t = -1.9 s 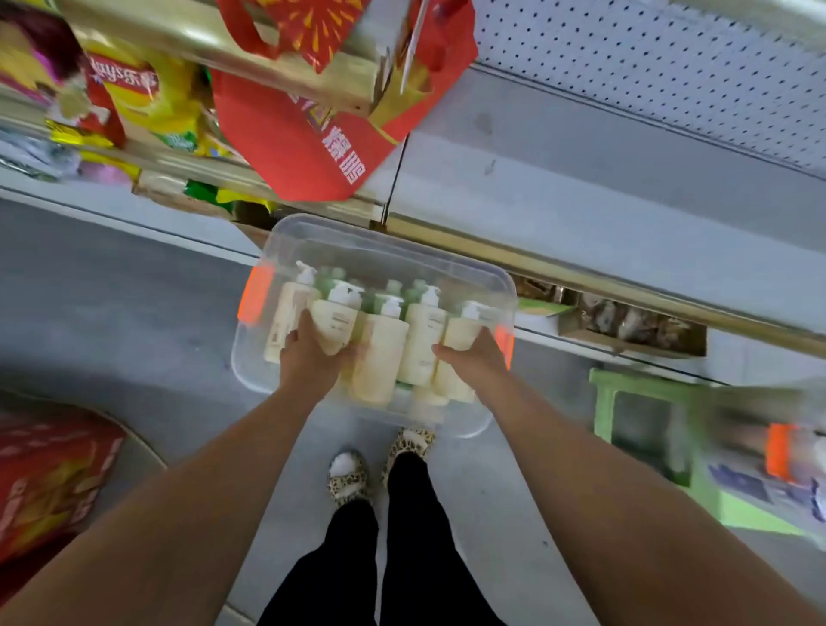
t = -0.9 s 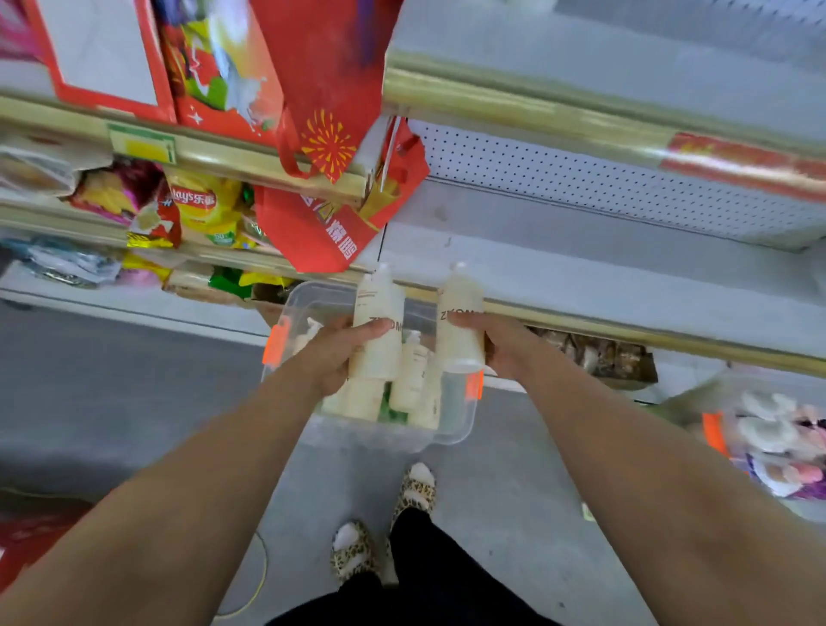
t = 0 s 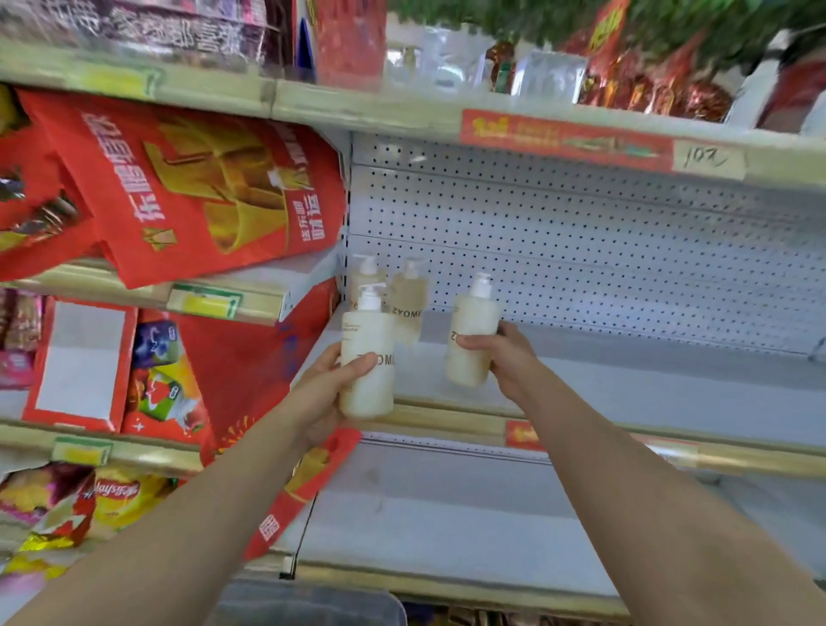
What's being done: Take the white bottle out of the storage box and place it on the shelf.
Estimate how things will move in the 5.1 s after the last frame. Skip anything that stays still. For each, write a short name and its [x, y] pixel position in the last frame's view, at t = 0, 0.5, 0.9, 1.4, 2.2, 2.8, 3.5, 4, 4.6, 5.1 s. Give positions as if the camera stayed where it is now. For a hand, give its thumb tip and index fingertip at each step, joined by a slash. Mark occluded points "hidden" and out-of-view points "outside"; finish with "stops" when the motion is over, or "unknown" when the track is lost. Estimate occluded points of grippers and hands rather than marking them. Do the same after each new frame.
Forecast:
white ZYOME pump bottle: [368, 359] [369, 336] [368, 326] [335, 354] [322, 372] [394, 330] [406, 325] stops
white ZYOME pump bottle: [472, 334] [456, 318] [450, 317] [393, 325] [354, 307] [349, 301] [358, 313] [356, 309] [356, 319] [356, 319]
left hand: [379, 364]/[372, 346] [383, 334]/[369, 316] [383, 323]/[370, 312] [347, 354]/[343, 341] [324, 377]/[325, 356] [390, 320]/[377, 323] [377, 313]/[343, 292] [365, 334]/[329, 302] [283, 425]/[267, 409] outside
right hand: [457, 342]/[476, 324] [441, 325]/[462, 307] [437, 325]/[460, 306] [376, 335]/[404, 312] [346, 314]/[377, 315] [388, 311]/[393, 308] [392, 319]/[416, 292] [402, 319]/[438, 290] [339, 445]/[368, 416] outside/[362, 616]

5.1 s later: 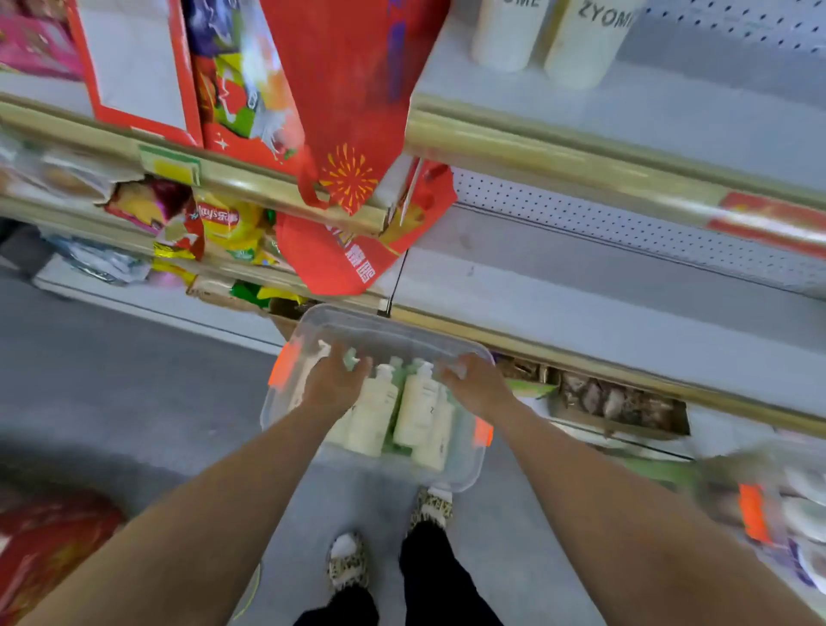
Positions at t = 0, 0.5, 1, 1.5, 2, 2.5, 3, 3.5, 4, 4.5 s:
white ZYOME pump bottle: [372, 413] [377, 402] [361, 401] [392, 323] [543, 187] [627, 55] [647, 15] outside outside [709, 7]
white ZYOME pump bottle: [417, 408] [415, 405] [415, 413] [481, 334] [719, 152] [732, 51] outside outside outside outside
left hand: [368, 356]/[348, 348] [394, 430]/[357, 391] [376, 408]/[367, 389] [402, 340]/[416, 326] [579, 214]/[572, 203] [680, 75]/[632, 76] [703, 25]/[633, 35] outside outside outside
right hand: [439, 367]/[460, 360] [401, 397]/[434, 398] [398, 409]/[408, 403] [488, 330]/[472, 315] [747, 139]/[698, 127] [734, 41]/[779, 6] outside outside outside outside

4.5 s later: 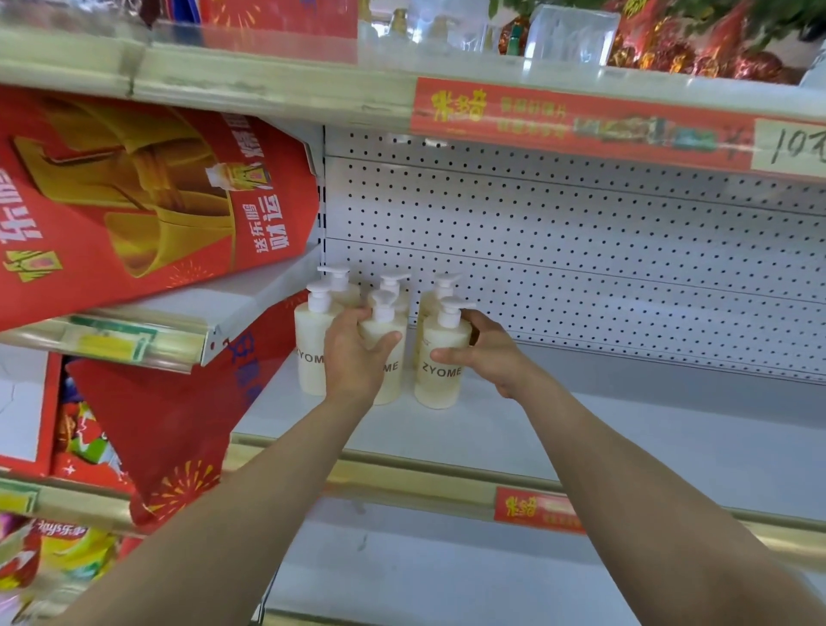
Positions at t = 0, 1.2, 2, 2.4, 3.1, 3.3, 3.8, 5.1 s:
white ZYOME pump bottle: outside outside outside outside outside outside [220, 606] [268, 469]
white ZYOME pump bottle: outside outside outside outside outside outside [327, 564] [296, 358]
left hand: [396, 334]/[370, 314] [238, 439]/[214, 391] outside outside outside outside outside/[235, 602] [268, 512]/[272, 465]
right hand: [431, 356]/[445, 317] [295, 458]/[347, 395] outside outside outside outside [321, 571]/[360, 524] [320, 371]/[349, 368]

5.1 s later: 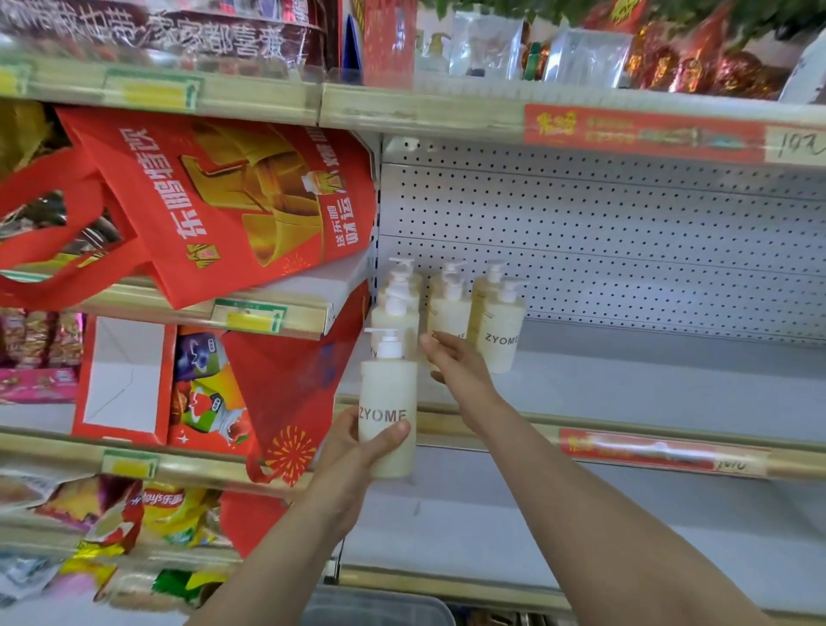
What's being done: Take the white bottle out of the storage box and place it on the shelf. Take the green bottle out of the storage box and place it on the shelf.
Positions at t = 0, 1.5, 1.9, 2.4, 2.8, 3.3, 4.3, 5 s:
white ZYOME pump bottle: [387, 412] [440, 347] stops
white ZYOME pump bottle: outside outside outside outside outside outside outside [432, 449]
green bottle: outside outside outside outside outside outside outside [514, 454]
left hand: [411, 432]/[389, 410] [413, 350]/[373, 316] [368, 372]/[331, 347] [290, 490]/[271, 475] [252, 617]/outside outside outside [447, 439]/[456, 440]
right hand: [421, 335]/[431, 337] [433, 348]/[455, 316] [428, 368]/[460, 327] [354, 498]/[382, 465] [334, 611]/[358, 591] outside outside [522, 430]/[491, 429]

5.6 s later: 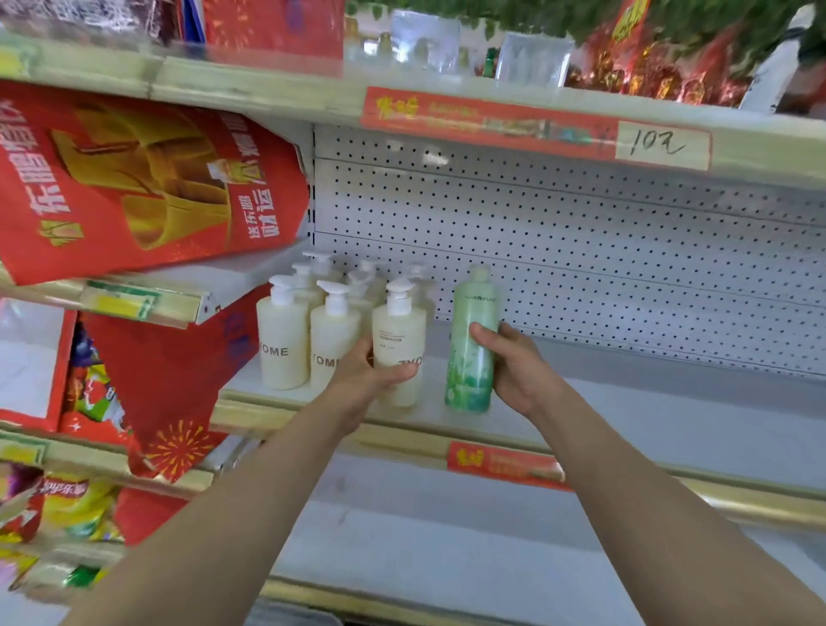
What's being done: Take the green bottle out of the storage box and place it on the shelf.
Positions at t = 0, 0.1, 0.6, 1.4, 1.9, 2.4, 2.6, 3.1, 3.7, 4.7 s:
green bottle: [472, 342] [479, 337] [477, 341] [472, 352] [470, 354] [464, 336] [461, 323] [459, 312] stops
left hand: [420, 369]/[398, 338] [420, 373]/[396, 343] [412, 382]/[401, 350] [409, 387]/[394, 354] [413, 373]/[379, 329] [425, 339]/[398, 292] [424, 340]/[406, 294] [423, 340]/[407, 294] [424, 341]/[400, 292] [182, 527]/[178, 461]
right hand: [469, 333]/[463, 325] [475, 329]/[469, 321] [474, 338]/[469, 324] [472, 353]/[470, 333] [467, 359]/[469, 336] [456, 338]/[466, 319] [454, 327]/[463, 310] [452, 318]/[461, 302] [470, 304]/[498, 292] [244, 546]/[300, 481]

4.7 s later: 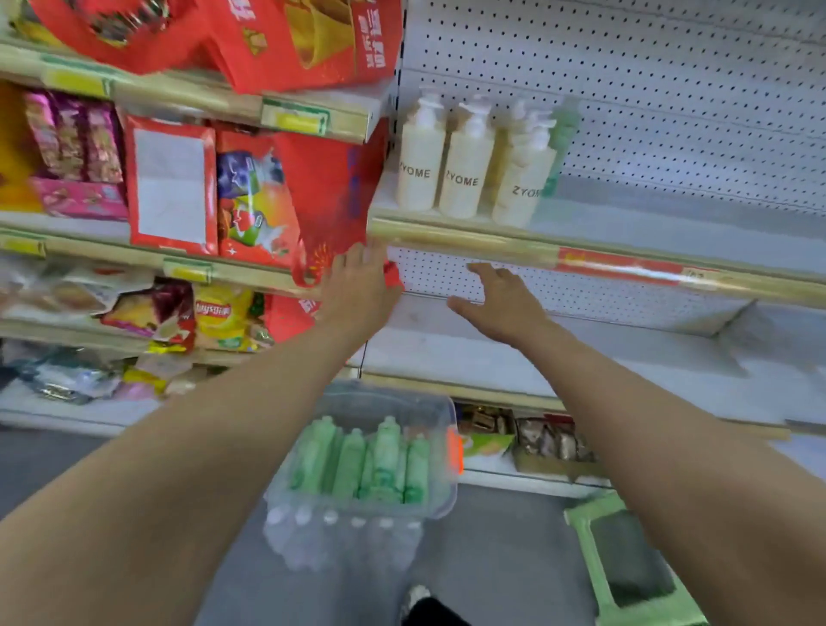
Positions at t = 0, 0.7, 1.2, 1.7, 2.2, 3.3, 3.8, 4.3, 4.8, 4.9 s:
green bottle: [386, 456] [386, 456] [388, 449] [422, 414] [575, 281] [681, 132] [703, 107] [747, 82] stops
green bottle: [316, 454] [316, 454] [317, 457] [370, 409] [480, 291] [572, 204] [576, 198] [587, 196] [608, 186] [607, 180]
left hand: [400, 289]/[382, 248] [341, 455]/[312, 441] [332, 465]/[306, 449] [378, 406]/[380, 403] [503, 275]/[502, 290] [607, 182]/[580, 194] [610, 174]/[580, 189] [615, 169]/[599, 187] [626, 155]/[630, 177] [626, 152]/[625, 165]
right hand: [451, 297]/[471, 264] [386, 451]/[407, 449] [376, 459]/[390, 469] [414, 424]/[414, 431] [559, 287]/[545, 290] [588, 183]/[598, 168] [580, 177]/[594, 159] [593, 164]/[600, 167] [637, 141]/[612, 154] [637, 137]/[615, 142]

